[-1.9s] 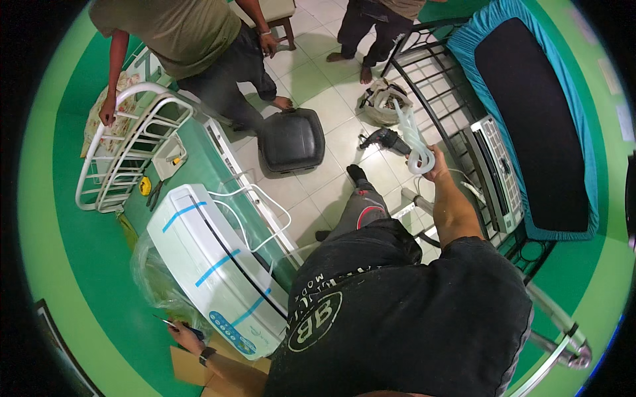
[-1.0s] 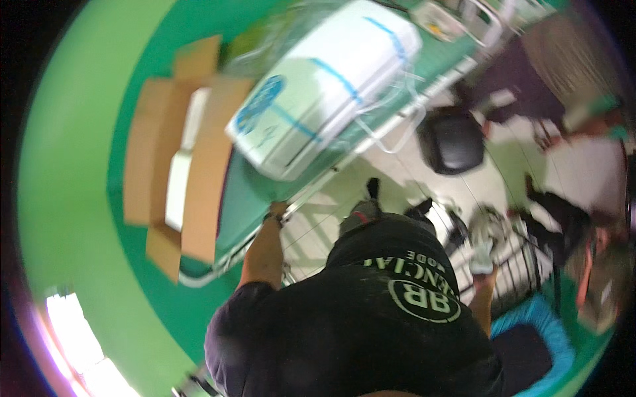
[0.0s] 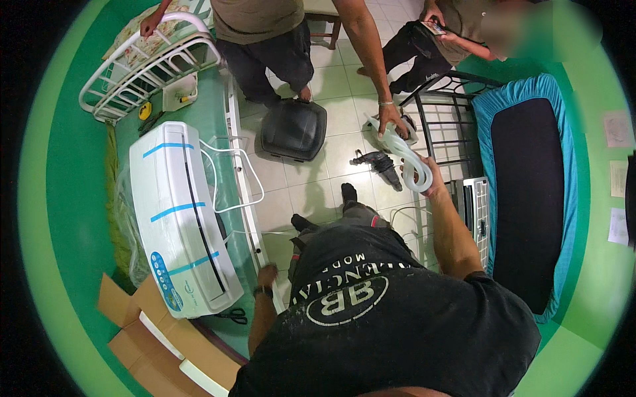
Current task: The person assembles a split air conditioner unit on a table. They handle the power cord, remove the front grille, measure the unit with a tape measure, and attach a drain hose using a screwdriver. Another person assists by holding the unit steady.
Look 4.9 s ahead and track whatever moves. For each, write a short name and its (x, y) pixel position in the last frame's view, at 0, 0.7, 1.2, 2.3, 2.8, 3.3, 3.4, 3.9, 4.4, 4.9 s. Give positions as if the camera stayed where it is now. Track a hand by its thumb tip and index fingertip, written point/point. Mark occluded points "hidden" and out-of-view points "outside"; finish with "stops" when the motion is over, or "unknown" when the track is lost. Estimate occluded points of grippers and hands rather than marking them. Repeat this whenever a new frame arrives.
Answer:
coiled white drain hose: (405, 154) (376, 119) (376, 119) (376, 119) (376, 119) hidden hidden hidden hidden hidden
left hand: (282, 262)/(280, 266) (320, 204)/(319, 203) (314, 226)/(310, 221) (317, 282)/(317, 278) (372, 269)/(370, 261) (333, 269)/(334, 268) (309, 273)/(310, 271) (236, 251)/(233, 248) (205, 312)/(203, 313) (222, 291)/(222, 293)
right hand: (429, 158)/(416, 152) (423, 152)/(418, 138) (362, 184)/(352, 173) (399, 184)/(398, 180) (409, 150)/(401, 148) (358, 142)/(346, 142) (331, 145)/(322, 142) (260, 192)/(256, 185) (237, 188)/(235, 181) (208, 165)/(211, 161)

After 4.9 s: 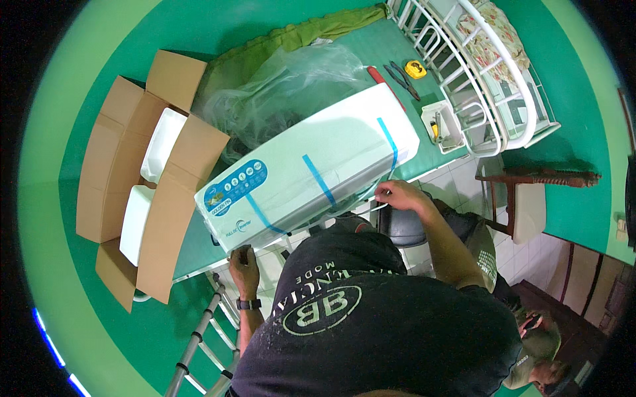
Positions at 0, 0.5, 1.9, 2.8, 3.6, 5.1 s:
white air conditioner indoor unit: (310, 169) (310, 169) (310, 175) (317, 186) (314, 173) (334, 165)
coiled black power cable: hidden hidden (297, 108) (297, 108) (297, 108) (318, 100)
left hand: (249, 250)/(246, 246) (239, 263)/(245, 262) (213, 210)/(219, 206) (208, 249)/(216, 243) (193, 219)/(204, 214) (319, 132)/(318, 119)
right hand: (376, 198)/(378, 194) (400, 166)/(402, 174) (415, 112)/(414, 114) (445, 125)/(437, 125) (440, 135)/(433, 136) (428, 134)/(419, 134)

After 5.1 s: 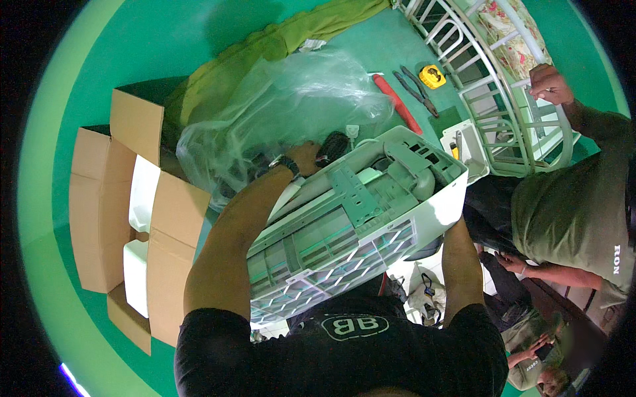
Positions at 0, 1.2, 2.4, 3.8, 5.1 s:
white air conditioner indoor unit: (353, 223) (331, 289) stops
coiled black power cable: (328, 151) outside hidden hidden outside
left hand: (323, 169)/(316, 147) (143, 268)/(150, 248) outside outside/(207, 365) (218, 383)/(247, 348)
right hand: (447, 165)/(435, 161) (477, 229)/(480, 219) outside outside/(237, 384) (269, 372)/(273, 364)

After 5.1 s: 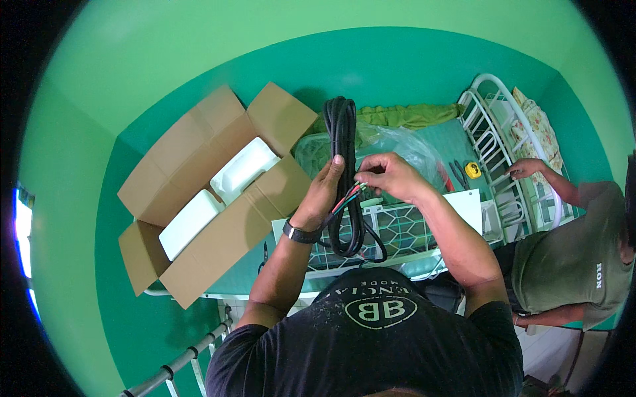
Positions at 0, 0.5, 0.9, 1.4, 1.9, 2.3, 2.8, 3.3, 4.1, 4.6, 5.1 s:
coiled black power cable: (345, 179) (342, 191) (337, 187) (344, 192) (342, 189) (352, 199) (349, 188) (348, 198) (344, 193) (343, 196) (333, 199)
left hand: (337, 153)/(355, 165) (335, 165)/(347, 175) (336, 176)/(342, 168) (342, 179)/(348, 180) (343, 178)/(347, 178) (349, 178)/(359, 189) (352, 174)/(358, 175) (343, 174)/(357, 184) (349, 181)/(353, 179) (347, 182)/(350, 180) (331, 181)/(340, 182)
right hand: (358, 180)/(362, 180) (356, 181)/(364, 181) (353, 184)/(353, 187) (360, 183)/(359, 176) (358, 173)/(360, 181) (368, 189)/(367, 183) (362, 174)/(365, 184) (362, 191)/(361, 184) (362, 182)/(361, 187) (359, 198)/(363, 194) (399, 164)/(397, 165)

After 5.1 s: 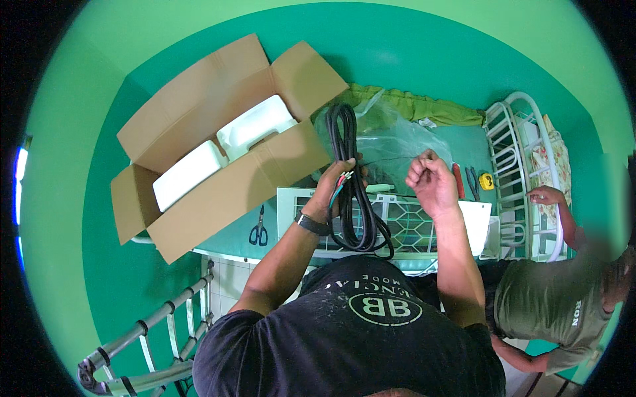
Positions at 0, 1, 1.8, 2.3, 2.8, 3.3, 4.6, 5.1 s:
coiled black power cable: (349, 179) (196, 248) (215, 276) (224, 270) (216, 289) (182, 281) (255, 254) (218, 246)
left hand: (351, 159)/(359, 162) (168, 245)/(171, 211) (205, 267)/(205, 255) (207, 263)/(209, 250) (185, 276)/(189, 274) (153, 273)/(156, 271) (249, 270)/(266, 239) (198, 226)/(222, 213)
right hand: (427, 160)/(425, 160) (407, 162)/(409, 155) (399, 161)/(399, 155) (320, 217)/(307, 199) (291, 301)/(266, 253) (273, 276)/(272, 275) (254, 252)/(270, 241) (287, 292)/(289, 275)

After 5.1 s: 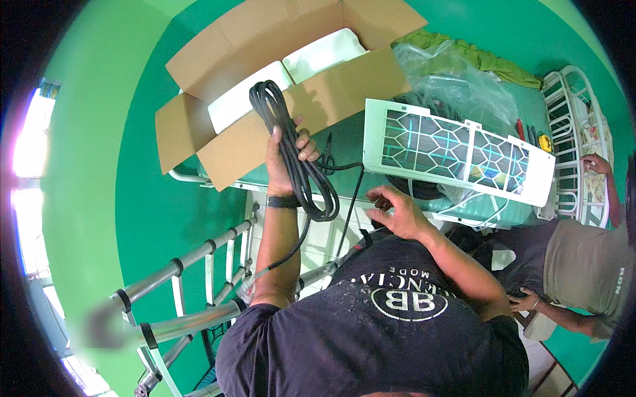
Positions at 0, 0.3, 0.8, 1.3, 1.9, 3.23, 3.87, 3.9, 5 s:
coiled black power cable: (294, 154) (293, 171) (307, 187) (379, 218) (380, 230) (327, 252) (287, 203) (289, 194) (295, 152)
left hand: (273, 129)/(303, 118) (271, 138)/(295, 133) (279, 161)/(286, 166) (361, 245)/(338, 223) (380, 232)/(374, 216) (332, 232)/(335, 220) (298, 202)/(280, 198) (300, 197)/(283, 190) (314, 124)/(309, 93)
right hand: (368, 213)/(370, 195) (353, 220)/(359, 178) (361, 194)/(344, 205) (391, 207)/(386, 216) (436, 224)/(422, 223) (375, 233)/(378, 208) (444, 252)/(449, 249) (445, 251)/(449, 248) (398, 310)/(397, 305)

